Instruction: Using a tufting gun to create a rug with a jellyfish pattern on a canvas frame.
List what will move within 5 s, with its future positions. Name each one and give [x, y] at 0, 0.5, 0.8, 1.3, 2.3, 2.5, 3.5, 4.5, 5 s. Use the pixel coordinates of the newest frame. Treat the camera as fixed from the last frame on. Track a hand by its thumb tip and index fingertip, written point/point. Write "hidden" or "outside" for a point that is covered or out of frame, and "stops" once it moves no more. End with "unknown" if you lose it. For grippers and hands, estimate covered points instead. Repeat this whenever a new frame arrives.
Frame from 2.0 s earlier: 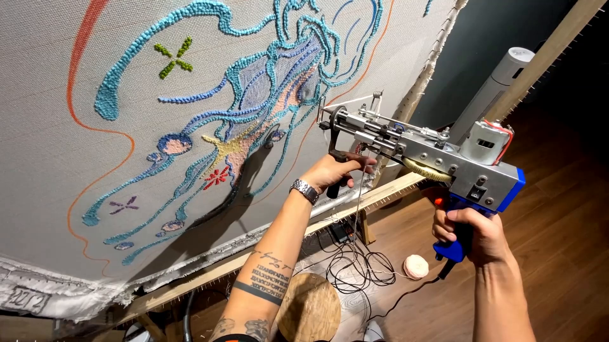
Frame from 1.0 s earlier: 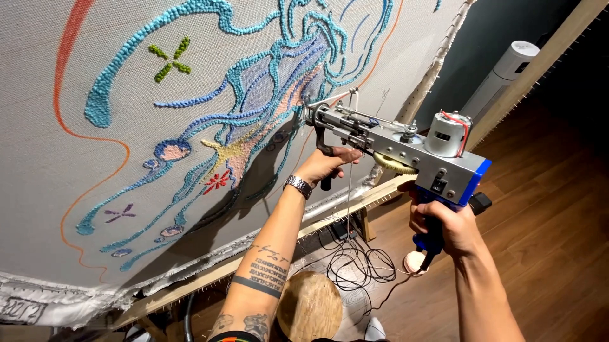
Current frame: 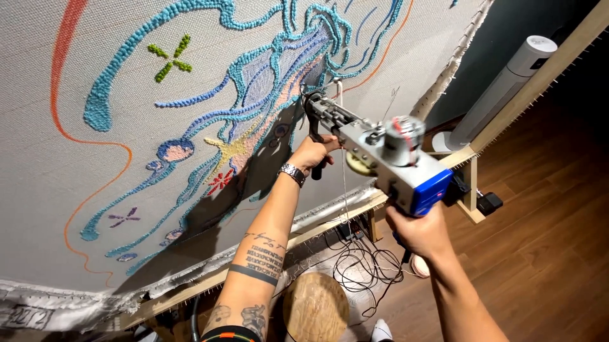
silver and blue tufting gun: [379, 157] [367, 166] [366, 165] [365, 159] [374, 156] [383, 156] [438, 159] [436, 169] [431, 169]
left hand: [345, 143]/[339, 142] [326, 146]/[321, 146] [328, 136]/[324, 139] [326, 133]/[320, 132] [331, 128]/[325, 128] [335, 136]/[329, 133] [373, 142]/[365, 137] [301, 115]/[302, 115] [315, 114]/[303, 119]
right hand: [379, 207]/[397, 190] [363, 216]/[374, 202] [368, 213]/[373, 205] [367, 209]/[370, 201] [374, 209]/[379, 212] [378, 209]/[381, 210] [433, 218]/[435, 216] [444, 228]/[439, 205] [441, 227]/[433, 204]

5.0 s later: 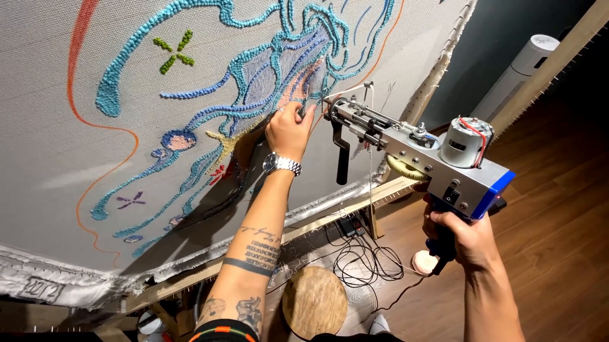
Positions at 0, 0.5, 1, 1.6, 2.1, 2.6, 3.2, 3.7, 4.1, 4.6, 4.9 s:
silver and blue tufting gun: [424, 159] [425, 159] [422, 161] [423, 160] [429, 164] [416, 149] [416, 149] [375, 149] stops
left hand: [313, 108]/[302, 113] [314, 115]/[300, 116] [306, 117]/[303, 120] [356, 158]/[352, 140] [366, 152]/[374, 152] [366, 146]/[369, 149] [368, 146]/[370, 149] [343, 134]/[339, 133] [311, 145]/[332, 131] [335, 126]/[330, 121] [338, 123]/[331, 122]
right hand: [433, 215]/[426, 194] [434, 216]/[427, 198] [432, 217]/[426, 197] [437, 216]/[424, 198] [442, 217]/[434, 202] [425, 208]/[412, 184] [425, 208]/[410, 182] [384, 196]/[391, 181] [369, 197]/[374, 194] [371, 195]/[374, 196] [372, 195]/[379, 196]

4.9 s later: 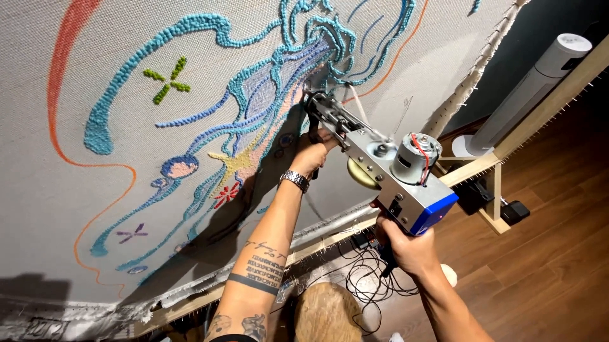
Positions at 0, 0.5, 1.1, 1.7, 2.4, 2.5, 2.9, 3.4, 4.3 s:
silver and blue tufting gun: [379, 168] [384, 166] [390, 163] [437, 175] [444, 176] [444, 176] [442, 176] [434, 175] [403, 166]
left hand: [343, 138]/[336, 136] [349, 133]/[323, 152] [347, 134]/[343, 129] [377, 158]/[381, 155] [377, 163]/[386, 162] [377, 163]/[387, 162] [380, 164]/[383, 167] [378, 178]/[374, 178] [365, 156]/[360, 155]
right hand: [377, 221]/[384, 222] [387, 220]/[388, 211] [384, 221]/[388, 227] [438, 242]/[442, 240] [455, 242]/[455, 233] [456, 241]/[439, 218] [455, 241]/[438, 212] [442, 241]/[435, 228] [408, 225]/[411, 233]

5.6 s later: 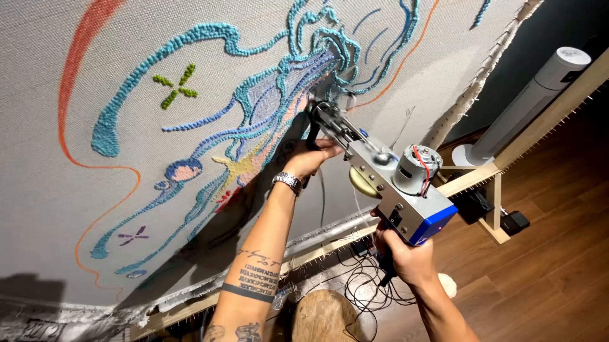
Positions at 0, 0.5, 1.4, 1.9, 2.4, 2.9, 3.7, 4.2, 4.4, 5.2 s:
silver and blue tufting gun: [383, 180] [390, 179] [404, 175] [446, 184] [476, 194] [462, 190] [465, 190] stops
left hand: [341, 149]/[341, 147] [345, 145]/[345, 149] [356, 144]/[358, 142] [381, 158]/[383, 162] [398, 164]/[403, 169] [384, 167]/[390, 170] [383, 172]/[394, 169] [372, 178]/[392, 172] [370, 179]/[388, 176] [391, 185]/[390, 185]
right hand: [384, 232]/[382, 228] [391, 232]/[390, 224] [406, 237]/[407, 225] [458, 252]/[444, 228] [488, 269]/[464, 241] [474, 262]/[453, 243] [474, 257]/[451, 238] [475, 254]/[470, 243] [478, 257]/[473, 239] [480, 256]/[465, 243]

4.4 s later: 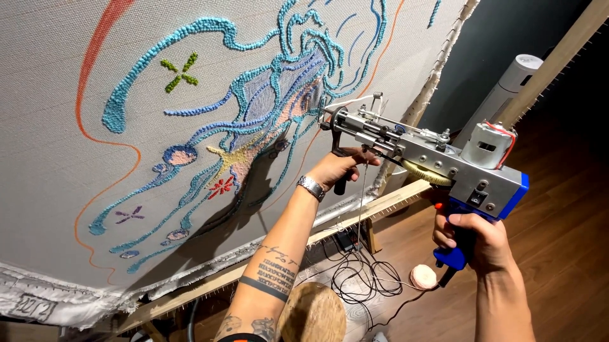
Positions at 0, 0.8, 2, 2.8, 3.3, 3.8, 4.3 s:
left hand: [356, 164]/[373, 161] [376, 167]/[375, 169] [369, 162]/[381, 157] [368, 163]/[379, 161] [368, 164]/[379, 163] [371, 161]/[380, 165] [368, 172]/[375, 173]
right hand: [453, 219]/[449, 205] [456, 221]/[443, 211] [459, 220]/[437, 209] [460, 223]/[443, 216] [464, 221]/[437, 208] [466, 223]/[462, 232] [465, 220]/[434, 207]

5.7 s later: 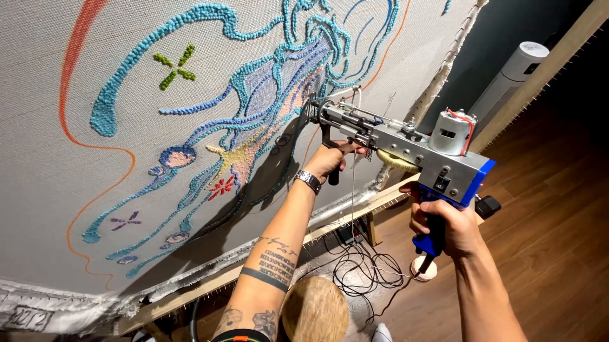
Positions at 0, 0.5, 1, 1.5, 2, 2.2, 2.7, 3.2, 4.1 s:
silver and blue tufting gun: [415, 154] [367, 160] [374, 164] [379, 161] [383, 162] [383, 161] [392, 160] [428, 161] [373, 182]
left hand: [359, 144]/[361, 148] [333, 139]/[330, 144] [333, 140]/[327, 145] [335, 137]/[318, 148] [332, 138]/[336, 145] [320, 155]/[342, 135] [349, 130]/[336, 141] [366, 143]/[353, 145] [313, 184]/[322, 188]
right hand: [419, 201]/[420, 196] [377, 216]/[394, 198] [372, 215]/[379, 220] [383, 211]/[382, 203] [386, 210]/[384, 199] [391, 210]/[389, 206] [399, 215]/[399, 212] [442, 224]/[444, 222] [442, 215]/[398, 199]

